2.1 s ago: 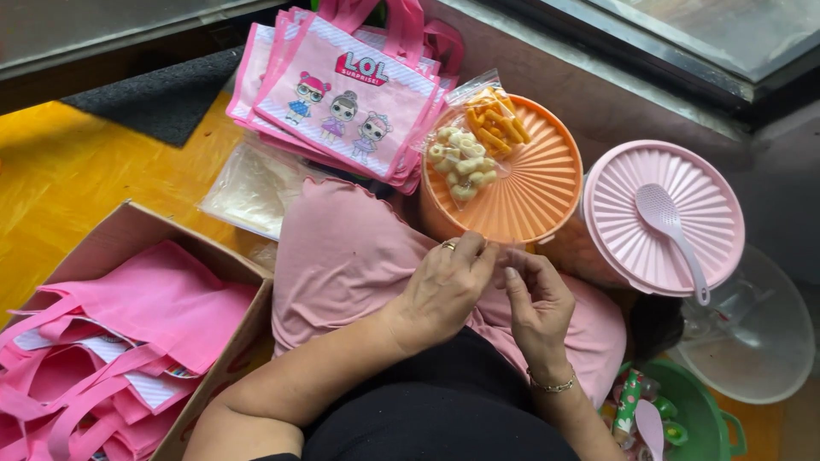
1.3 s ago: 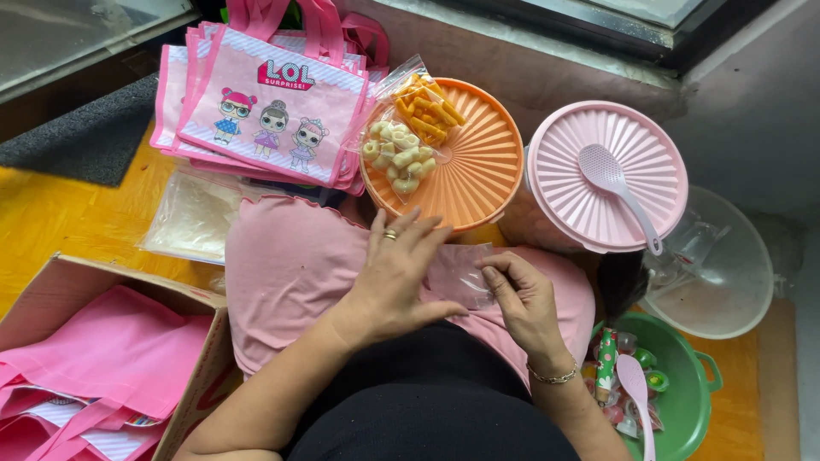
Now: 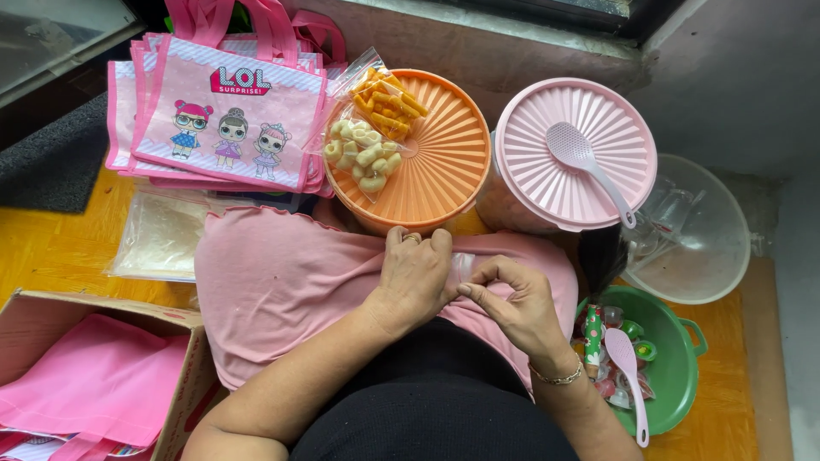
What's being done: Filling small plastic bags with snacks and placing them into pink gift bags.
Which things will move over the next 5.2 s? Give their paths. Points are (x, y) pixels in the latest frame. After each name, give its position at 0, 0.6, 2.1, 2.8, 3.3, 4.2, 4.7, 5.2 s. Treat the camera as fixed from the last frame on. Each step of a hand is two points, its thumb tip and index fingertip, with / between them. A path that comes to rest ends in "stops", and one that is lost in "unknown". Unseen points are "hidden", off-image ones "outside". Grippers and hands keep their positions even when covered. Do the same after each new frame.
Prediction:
small clear zip bag: (460, 270) (454, 282) (468, 273) (442, 264) (440, 261) (455, 270) (467, 272) (481, 280)
lavender perforated spoon: (589, 166) (589, 166) (589, 166) (588, 166) (612, 177) (601, 195) (599, 187) (599, 187)
pink rice paddle: (628, 371) (628, 371) (628, 371) (628, 371) (628, 371) (628, 371) (628, 371) (656, 375)
left hand: (460, 288)/(442, 254) (455, 278)/(456, 278) (452, 305)/(448, 207) (464, 278)/(459, 237) (463, 272)/(454, 240) (473, 278)/(477, 242) (480, 282)/(486, 246) (488, 292)/(504, 256)
right hand: (462, 287)/(470, 288) (469, 275)/(475, 278) (504, 266)/(501, 275) (597, 188)/(606, 176) (625, 214)/(630, 212) (614, 214)/(615, 202) (649, 370)/(652, 376) (663, 384)/(674, 383)

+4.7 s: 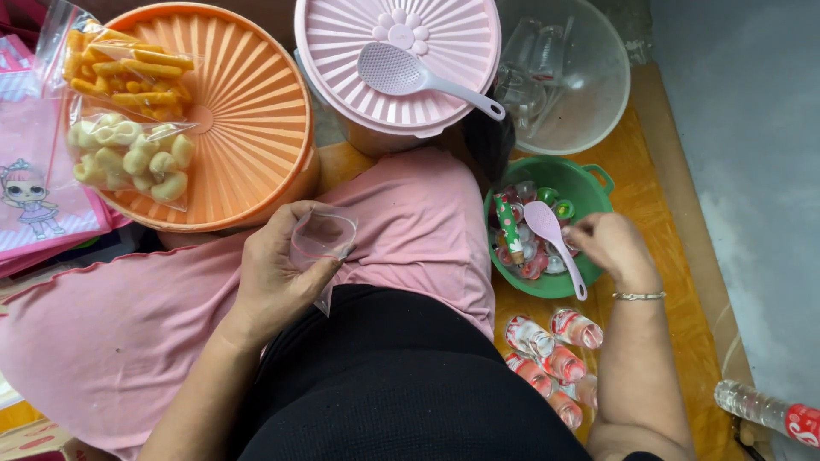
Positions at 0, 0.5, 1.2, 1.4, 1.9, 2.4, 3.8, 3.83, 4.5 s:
small clear zip bag: (323, 246) (347, 245) (334, 246) (264, 210) (174, 124) (184, 115) (287, 118) (288, 119) (268, 120)
pink rice paddle: (553, 238) (577, 232) (548, 231) (549, 232) (535, 223) (560, 220) (366, 86) (363, 85) (335, 94)
red jelly cup: hidden hidden hidden hidden hidden (536, 209) (327, 102) (324, 101) (293, 118)
red jelly cup: hidden hidden hidden hidden (521, 220) (548, 222) (363, 106) (360, 106) (333, 116)
pinkish-red jelly cup: hidden hidden hidden hidden (526, 207) (555, 205) (344, 70) (341, 70) (307, 92)
left hand: (344, 249)/(331, 208) (362, 252)/(360, 207) (354, 255)/(346, 213) (303, 203)/(265, 164) (230, 117)/(141, 80) (237, 108)/(157, 79) (311, 139)/(267, 77) (312, 137)/(266, 76) (300, 130)/(272, 94)
right hand: (567, 234)/(573, 236) (585, 238)/(596, 231) (558, 239)/(553, 231) (557, 242)/(553, 235) (544, 229)/(540, 221) (573, 232)/(571, 221) (396, 77)/(387, 66) (392, 75)/(384, 64) (358, 88)/(349, 74)

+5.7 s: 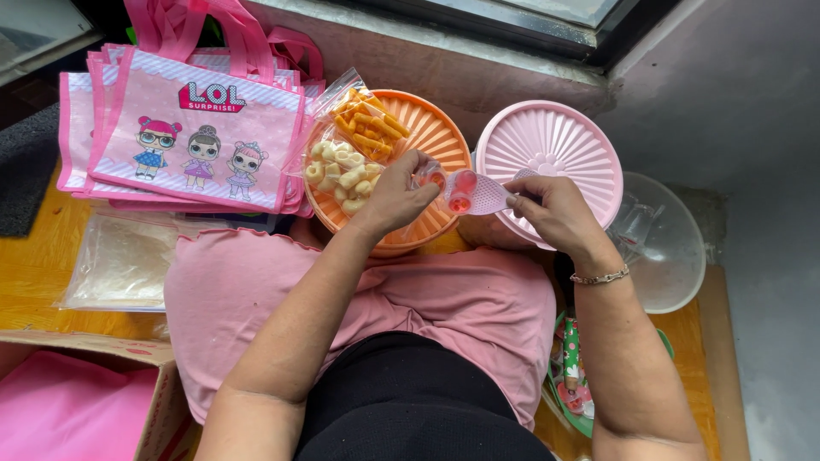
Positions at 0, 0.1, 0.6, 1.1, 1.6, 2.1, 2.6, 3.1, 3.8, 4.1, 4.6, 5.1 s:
small clear zip bag: (427, 179) (423, 178) (417, 181) (409, 188) (421, 179) (427, 193) (430, 192) (441, 186) (446, 193) (464, 183) (457, 165) (442, 190)
pink rice paddle: (489, 196) (494, 195) (613, 293) (642, 391) (624, 366) (626, 368) (608, 376) (596, 367) (635, 351) (584, 243) (512, 145) (672, 254)
red jelly cup: (433, 181) (428, 181) (417, 183) (419, 185) (421, 186) hidden hidden hidden hidden hidden hidden (449, 208)
red jelly cup: (460, 202) (462, 201) (580, 295) hidden hidden hidden hidden hidden hidden hidden hidden hidden
pinkish-red jelly cup: (465, 182) (469, 182) (592, 271) hidden hidden hidden hidden hidden hidden hidden hidden hidden
green jelly cup: hidden hidden hidden hidden hidden hidden hidden (582, 353) (619, 335) (561, 230) (451, 162) (441, 193)
left hand: (434, 188)/(438, 167) (426, 184)/(434, 165) (421, 171)/(413, 166) (416, 170)/(420, 165) (412, 142)/(426, 145) (434, 165)/(409, 146) (443, 171)/(404, 165) (439, 180)/(421, 157) (425, 176)/(435, 181) (446, 183)/(465, 169) (458, 169)/(459, 159) (429, 178)/(442, 161)
right hand: (507, 198)/(502, 188) (512, 199)/(507, 190) (636, 304)/(626, 286) (655, 399)/(655, 393) (632, 381)/(635, 374) (633, 381)/(635, 374) (616, 384)/(616, 380) (604, 381)/(604, 374) (658, 371)/(648, 355) (607, 254)/(594, 242) (541, 152)/(546, 167) (690, 279)/(685, 270)

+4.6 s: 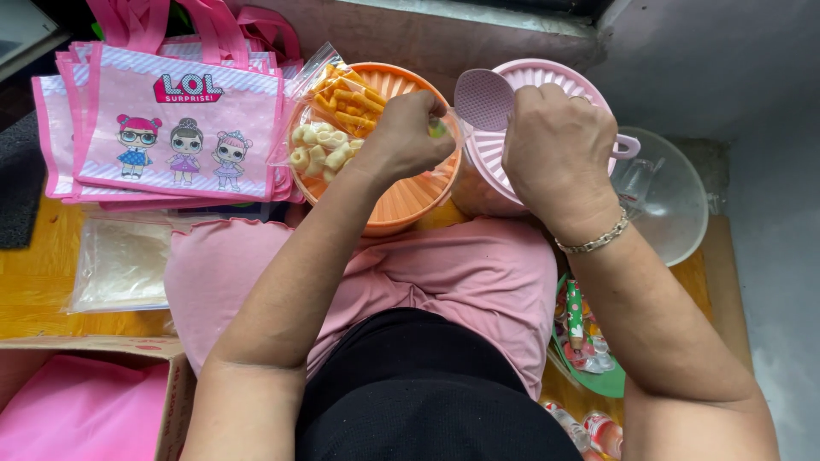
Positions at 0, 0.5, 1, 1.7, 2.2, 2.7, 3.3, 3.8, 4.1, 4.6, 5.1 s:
small clear zip bag: (443, 132) (430, 159) (430, 148) (427, 151) (428, 153) (429, 156) (427, 155) (433, 154) (428, 155) (439, 153) (452, 143)
pink rice paddle: (497, 105) (670, 204) (677, 347) (657, 360) (620, 356) (609, 367) (601, 373) (615, 362) (610, 357) (646, 302) (516, 121)
red jelly cup: hidden (438, 178) (438, 172) (437, 164) (438, 164) (439, 166) (437, 165) (443, 166) (439, 165) (450, 159) hidden
green jelly cup: (437, 129) (429, 163) (424, 146) (421, 155) stops
white jelly cup: hidden hidden (599, 347) (599, 347) (599, 347) (599, 347) (592, 349) (610, 332) (604, 329) (624, 276) hidden
left hand: (443, 136)/(445, 126) (415, 148)/(427, 130) (419, 144)/(427, 120) (411, 153)/(423, 139) (411, 152)/(420, 137) (414, 154)/(421, 140) (413, 156)/(420, 143) (417, 158)/(427, 143) (412, 158)/(419, 143) (428, 164)/(442, 140) (442, 149)/(447, 126)
right hand: (527, 110)/(534, 125) (690, 228)/(684, 219) (699, 358)/(693, 358) (679, 380)/(665, 380) (659, 362)/(648, 367) (625, 367)/(616, 368) (615, 375)/(607, 374) (631, 366)/(626, 372) (624, 363)/(620, 365) (666, 303)/(656, 307) (545, 112)/(552, 121)

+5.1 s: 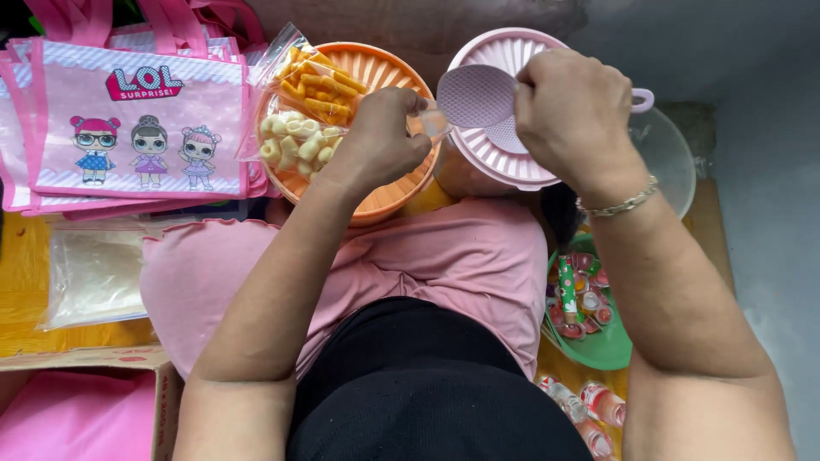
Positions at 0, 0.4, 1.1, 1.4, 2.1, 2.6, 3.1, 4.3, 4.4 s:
small clear zip bag: (429, 125) (408, 127) (424, 129) (422, 134) (421, 134) (420, 135) (429, 133) (417, 130) (418, 132)
pink rice paddle: (495, 97) (537, 100) (621, 281) (600, 276) (607, 296) (606, 311) (639, 222) (652, 253) (645, 310)
green jelly cup: (402, 145) (401, 148) (421, 133) (417, 139) (418, 140) (415, 141) (421, 142) (409, 133) (408, 135)
orange jelly cup: (577, 281) (577, 281) (577, 281) (584, 285) (602, 295) (594, 299) (618, 212) (426, 152) (426, 154)
left hand: (419, 133)/(423, 108) (389, 123)/(401, 98) (394, 140)/(408, 112) (396, 143)/(409, 113) (399, 144)/(415, 115) (397, 144)/(411, 117) (413, 141)/(429, 115) (392, 126)/(407, 109) (398, 123)/(410, 109)
right hand: (524, 86)/(533, 96) (570, 99)/(576, 109) (634, 288)/(633, 292) (606, 285)/(607, 285) (621, 308)/(618, 304) (621, 322)/(617, 319) (660, 228)/(651, 234) (671, 265)/(667, 271) (668, 316)/(662, 321)

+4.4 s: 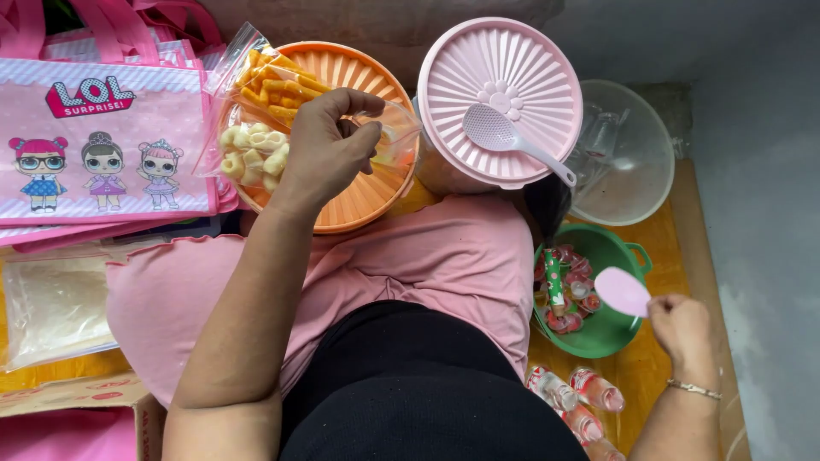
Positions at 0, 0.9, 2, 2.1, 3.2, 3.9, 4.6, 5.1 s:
small clear zip bag: (393, 136) (384, 146) (400, 210) (407, 212) (393, 211) (375, 183) (365, 186) (373, 185)
pink rice paddle: (632, 296) (531, 403) stops
green jelly cup: (383, 140) hidden (367, 218) (367, 220) (357, 227) (335, 190) hidden hidden
orange jelly cup: (404, 159) hidden (405, 205) (411, 204) (377, 219) hidden hidden hidden
left hand: (371, 127)/(383, 111) (374, 122)/(378, 105) (405, 221)/(397, 210) (406, 219)/(409, 205) (399, 215)/(399, 195) (363, 164)/(365, 158) (375, 178)/(367, 163) (371, 180)/(370, 172)
right hand: (654, 301)/(648, 305) (366, 155)/(369, 139) (390, 193)/(377, 187) (412, 192)/(403, 193) (406, 200)/(404, 201) (395, 165)/(399, 161) (387, 173)/(397, 176) (401, 183)/(408, 184)

